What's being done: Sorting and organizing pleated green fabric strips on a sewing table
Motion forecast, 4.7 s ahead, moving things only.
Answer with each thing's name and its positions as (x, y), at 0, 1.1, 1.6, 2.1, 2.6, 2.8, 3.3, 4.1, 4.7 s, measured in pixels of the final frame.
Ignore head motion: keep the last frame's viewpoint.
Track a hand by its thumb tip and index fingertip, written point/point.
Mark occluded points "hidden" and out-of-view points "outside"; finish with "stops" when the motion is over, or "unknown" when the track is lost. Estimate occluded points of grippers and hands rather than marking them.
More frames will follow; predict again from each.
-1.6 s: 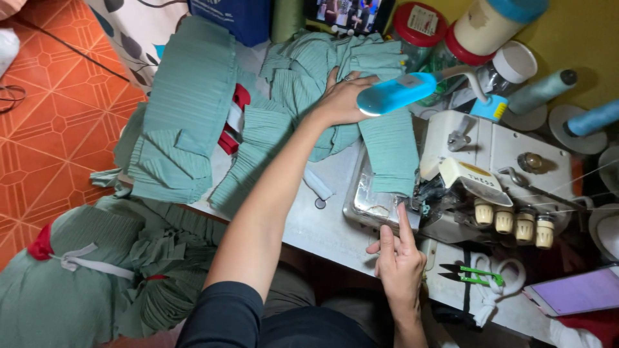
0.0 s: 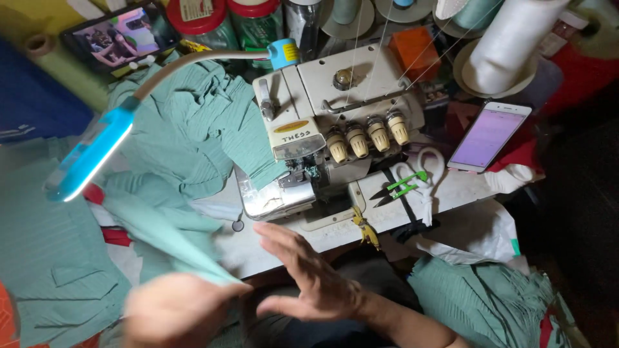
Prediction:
pleated green fabric strip: (164, 230) (293, 239) (300, 232) (291, 225) (278, 202) (273, 191) (273, 186) (251, 158) (241, 138)
left hand: (208, 287)/(217, 289) (281, 214)/(287, 196) (290, 219)/(288, 192) (284, 196)/(272, 157) (264, 147)/(248, 112) (250, 130)/(231, 101) (247, 169)/(242, 157) (267, 174)/(250, 126) (180, 184)/(176, 178)
right hand: (258, 308)/(262, 243) (293, 265)/(286, 257) (304, 258)/(300, 249) (301, 255)/(299, 234) (297, 250)/(309, 219) (295, 252)/(317, 211) (299, 239)/(309, 211) (289, 213)/(289, 190) (282, 237)/(275, 223)

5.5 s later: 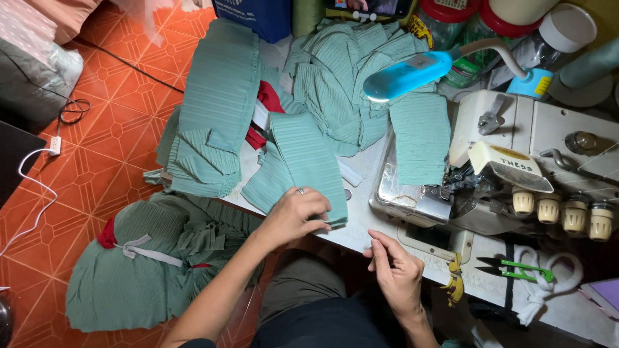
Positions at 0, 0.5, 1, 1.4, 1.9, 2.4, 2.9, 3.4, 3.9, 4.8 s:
pleated green fabric strip: (308, 162) (335, 188) (343, 143) (359, 146) (383, 246) (415, 229) (421, 224) (425, 225) (418, 208) (426, 200)
left hand: (330, 228)/(323, 218) (348, 198)/(346, 172) (289, 80)/(300, 77) (287, 35)/(294, 26) (370, 218)/(395, 218) (426, 191)/(428, 188) (430, 183)/(421, 181) (434, 218)/(439, 185) (435, 182)/(444, 136) (424, 235)/(438, 183)
right hand: (374, 244)/(370, 231) (342, 187)/(342, 159) (408, 209)/(401, 206) (430, 247)/(432, 238) (380, 295)/(404, 243) (409, 232)/(397, 227) (398, 247)/(396, 235) (408, 247)/(422, 228) (400, 256)/(413, 237) (411, 249)/(423, 233)

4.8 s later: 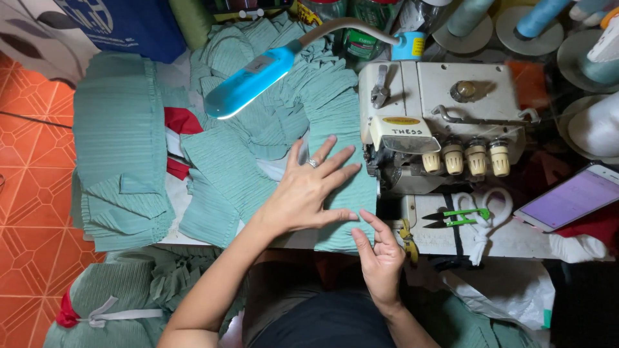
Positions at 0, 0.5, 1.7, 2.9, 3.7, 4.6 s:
pleated green fabric strip: (346, 184) (346, 167) (332, 126) stops
pleated green fabric strip: (230, 172) (230, 172) (230, 172) (241, 244) (335, 241) (349, 211)
left hand: (357, 217)/(357, 163) (354, 168)/(350, 118) (291, 166)/(291, 150) (280, 302)/(294, 274) (318, 224)/(322, 201) (348, 168)/(349, 167)
right hand: (355, 232)/(362, 212) (359, 223)/(367, 203) (346, 230)/(342, 208) (353, 267)/(330, 232) (339, 229)/(336, 218) (346, 227)/(343, 222)

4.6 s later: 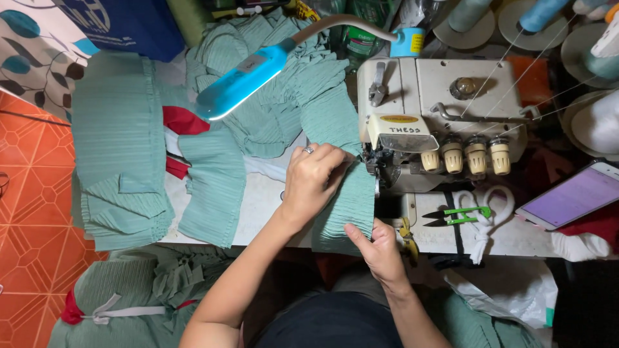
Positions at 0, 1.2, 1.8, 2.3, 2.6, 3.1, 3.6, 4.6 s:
pleated green fabric strip: (348, 208) (345, 201) (342, 187) (342, 181) (340, 155) (336, 119) stops
left hand: (346, 165)/(347, 164) (354, 148)/(351, 105) (331, 131)/(336, 123) (352, 200)/(352, 142) (351, 168)/(347, 115) (342, 125)/(334, 79) (277, 126)/(280, 115) (193, 209)/(187, 212)
right hand: (345, 225)/(342, 219) (347, 243)/(358, 216) (351, 236)/(363, 212) (353, 226)/(365, 202) (358, 211)/(364, 190) (356, 200)/(364, 175) (352, 233)/(349, 209) (319, 248)/(311, 235)

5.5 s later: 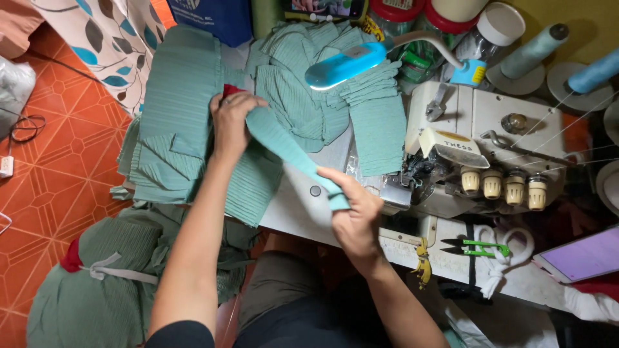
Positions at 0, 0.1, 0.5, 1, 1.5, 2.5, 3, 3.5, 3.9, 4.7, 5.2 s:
pleated green fabric strip: (288, 150) (302, 148) (318, 157) (351, 232) (346, 240) (375, 261) (364, 242) (375, 241) (382, 235) (377, 216) (378, 215)
pleated green fabric strip: hidden hidden hidden (269, 136) (279, 160) (268, 124) stops
left hand: (240, 119)/(265, 105) (240, 102)/(262, 94) (244, 80)/(258, 67) (335, 187)/(339, 189) (303, 154)/(293, 161) (368, 273)/(381, 215) (383, 204)/(387, 201) (379, 227)/(369, 222) (382, 216)/(373, 221) (390, 177)/(378, 175) (393, 207)/(398, 171)
right hand: (332, 194)/(317, 173) (350, 199)/(342, 179) (417, 231)/(416, 219) (355, 280)/(380, 224) (360, 237)/(349, 227) (367, 249)/(367, 239) (376, 239)/(367, 234) (398, 242)/(387, 223) (424, 224)/(405, 223) (365, 236)/(361, 226) (369, 242)/(369, 228)

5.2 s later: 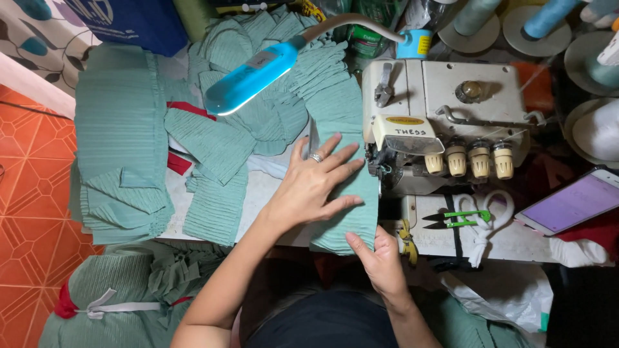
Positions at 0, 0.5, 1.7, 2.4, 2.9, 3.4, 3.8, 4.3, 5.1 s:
pleated green fabric strip: (350, 208) (343, 190) (335, 126) (324, 120) stops
pleated green fabric strip: (212, 143) (212, 143) (212, 143) (206, 146) (203, 148) (179, 124) (269, 238) (351, 275) (352, 202)
left hand: (361, 199)/(360, 159) (356, 156)/(354, 110) (292, 6)/(280, 2) (246, 20)/outside (188, 112)/(184, 117) (172, 67)/(163, 76) (289, 249)/(283, 221) outside (331, 250)/(338, 226)
right hand: (348, 234)/(346, 220) (348, 237)/(350, 220) (359, 213)/(369, 191) (360, 196)/(364, 174) (333, 222)/(328, 207) (335, 231)/(326, 219) (310, 217)/(254, 233) (385, 179)/(349, 162) (347, 192)/(333, 182)

